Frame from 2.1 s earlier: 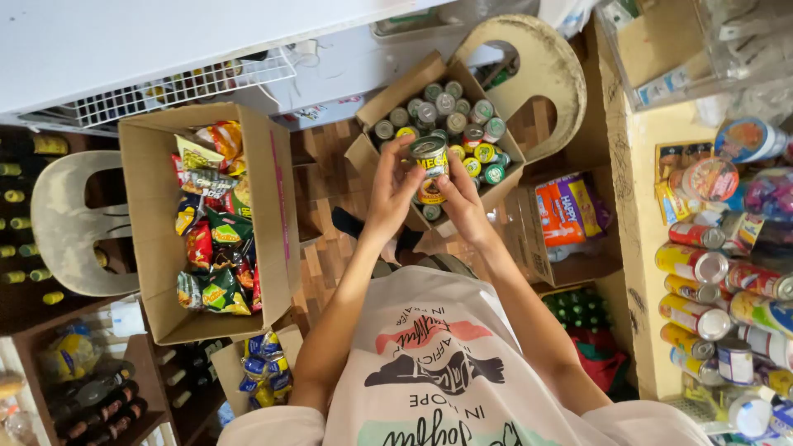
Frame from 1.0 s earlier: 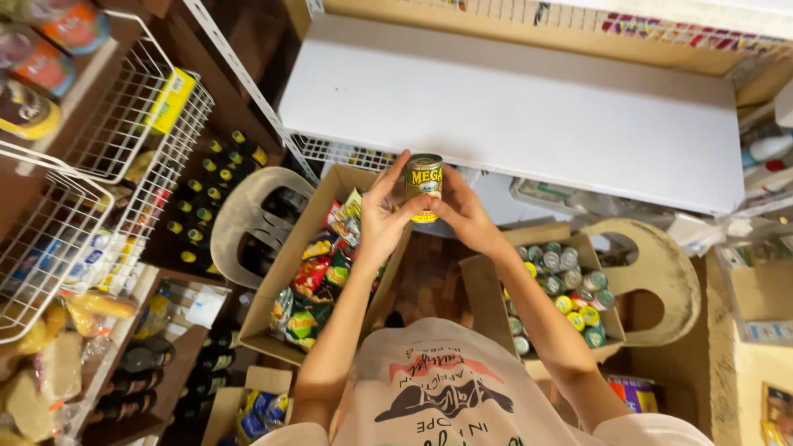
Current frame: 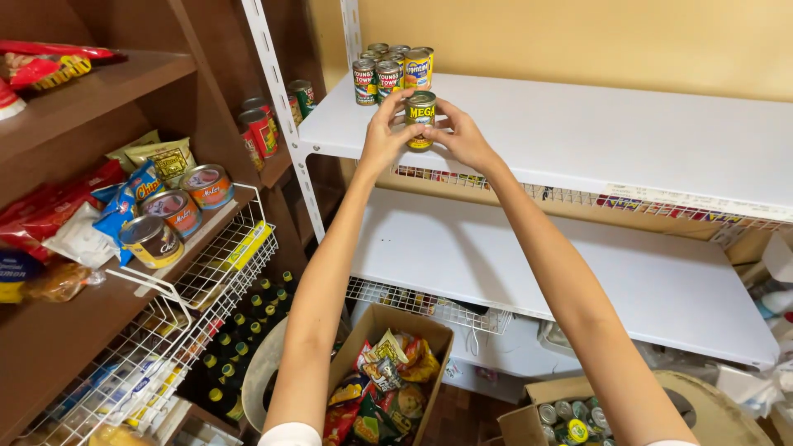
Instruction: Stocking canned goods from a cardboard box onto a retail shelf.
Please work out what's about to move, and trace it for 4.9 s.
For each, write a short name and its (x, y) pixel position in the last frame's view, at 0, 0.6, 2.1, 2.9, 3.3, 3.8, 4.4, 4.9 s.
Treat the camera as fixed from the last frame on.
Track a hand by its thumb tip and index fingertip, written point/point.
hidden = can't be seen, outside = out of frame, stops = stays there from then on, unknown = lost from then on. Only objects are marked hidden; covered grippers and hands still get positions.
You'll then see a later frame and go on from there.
left hand: (423, 127)/(412, 89) (417, 151)/(414, 119) (403, 154)/(411, 115) (398, 147)/(417, 112) (403, 136)/(407, 101) (515, 250)/(511, 243) outside/(671, 445) outside
right hand: (423, 131)/(426, 98) (425, 148)/(429, 120) (425, 148)/(433, 118) (427, 149)/(433, 110) (431, 151)/(451, 101) (512, 268)/(515, 240) outside outside

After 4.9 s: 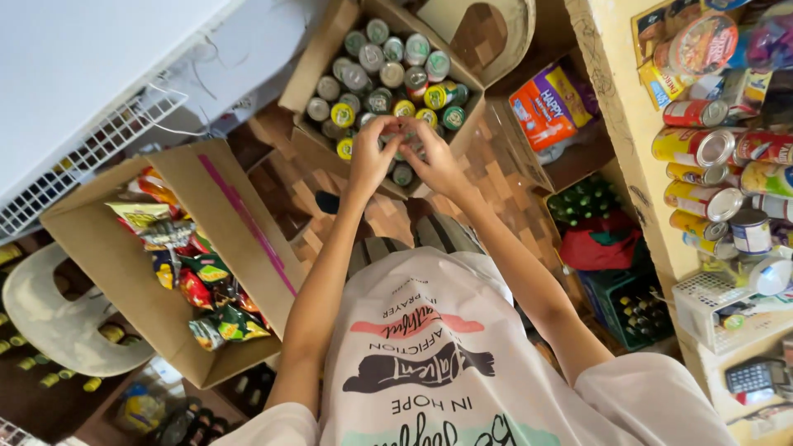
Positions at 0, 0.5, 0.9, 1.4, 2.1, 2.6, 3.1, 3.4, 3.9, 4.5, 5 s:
red Mega can with yellow lid: (426, 120) (426, 120) (400, 113) (387, 109) (231, 226) outside outside outside hidden outside outside
left hand: (401, 135)/(397, 122) (398, 147)/(392, 122) (397, 145)/(395, 114) (407, 139)/(390, 112) (350, 186)/(312, 137) (275, 255)/(227, 218) (159, 313)/(73, 291) outside unknown
right hand: (401, 148)/(402, 119) (401, 152)/(410, 122) (407, 156)/(412, 115) (412, 147)/(410, 109) (358, 173)/(350, 127) (281, 242)/(266, 193) (158, 306)/(112, 245) outside unknown

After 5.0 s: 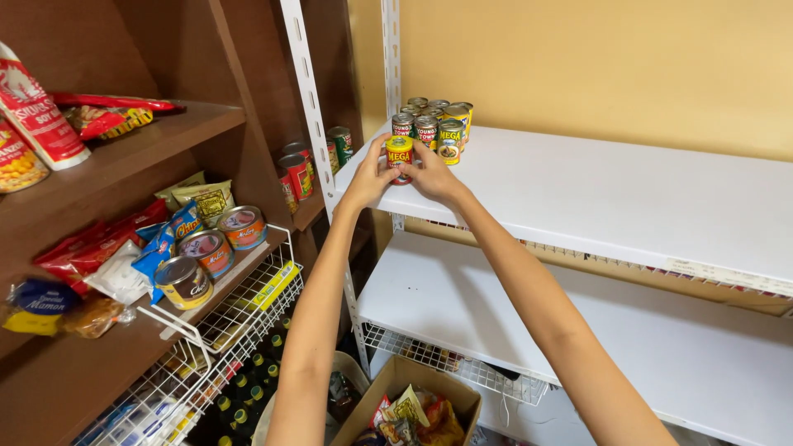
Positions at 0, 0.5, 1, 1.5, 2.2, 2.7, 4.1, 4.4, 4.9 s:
left hand: (399, 170)/(390, 134) (394, 177)/(382, 137) (389, 173)/(386, 146) (394, 176)/(384, 138) (394, 180)/(384, 138) (393, 180)/(383, 137) (650, 434)/(649, 423) outside outside
right hand: (400, 166)/(400, 144) (398, 174)/(405, 157) (405, 178)/(406, 167) (402, 182)/(400, 169) (400, 185)/(401, 170) (400, 186)/(401, 166) outside/(670, 439) outside outside

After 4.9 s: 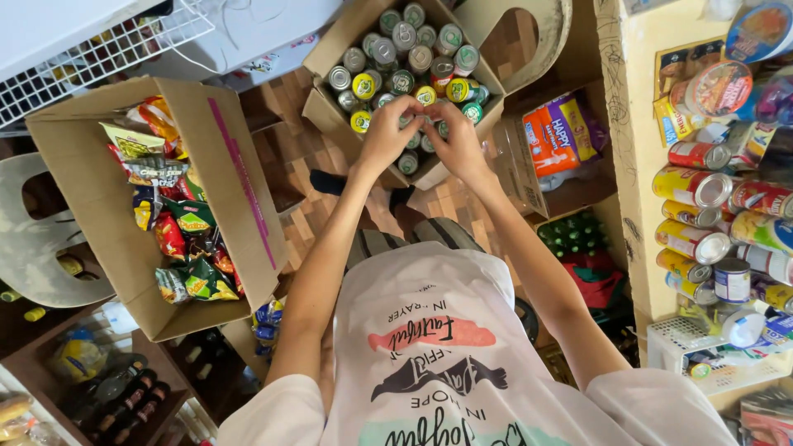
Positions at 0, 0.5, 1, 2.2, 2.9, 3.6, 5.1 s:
red Mega can with yellow lid: (425, 97) (425, 97) (409, 79) (417, 124) (356, 160) (100, 344) hidden
left hand: (422, 119)/(420, 110) (414, 124)/(412, 95) (401, 120)/(405, 84) (418, 157)/(408, 128) (385, 166)/(366, 134) (267, 225)/(229, 187) unknown
right hand: (424, 125)/(425, 111) (413, 132)/(423, 106) (410, 126)/(423, 89) (423, 142)/(423, 125) (402, 162)/(402, 131) (285, 219)/(268, 167) unknown

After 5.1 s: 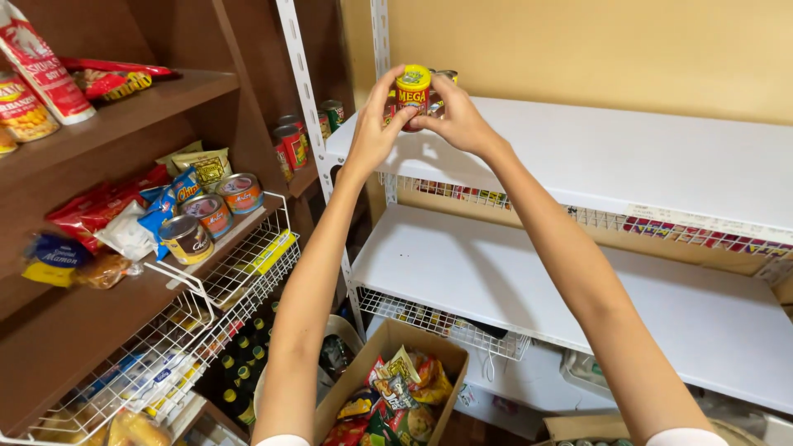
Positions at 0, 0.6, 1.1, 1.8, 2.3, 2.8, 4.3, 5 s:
red Mega can with yellow lid: (413, 97) (406, 124) (415, 128) (416, 126) (416, 125) (416, 123) (417, 124) (412, 112)
left hand: (413, 109)/(400, 64) (406, 133)/(397, 101) (415, 138)/(408, 111) (414, 141)/(404, 109) (413, 142)/(400, 106) (408, 142)/(398, 108) (409, 144)/(397, 108) (407, 128)/(405, 115)
right hand: (410, 122)/(411, 85) (407, 143)/(410, 112) (409, 146)/(417, 109) (414, 144)/(421, 108) (420, 143)/(414, 114) (420, 146)/(415, 112) (419, 148)/(415, 111) (423, 137)/(434, 109)

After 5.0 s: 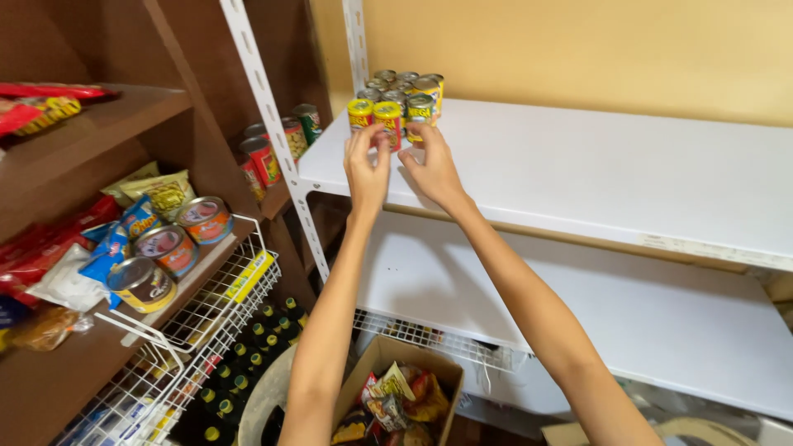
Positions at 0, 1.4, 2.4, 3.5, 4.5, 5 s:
green Mega can with yellow lid: hidden hidden (532, 430) (541, 439) outside outside
left hand: (382, 143)/(380, 128) outside outside/(536, 427) outside/(534, 416) outside outside
right hand: (402, 153)/(413, 121) outside outside/(541, 427) outside/(554, 430) outside outside

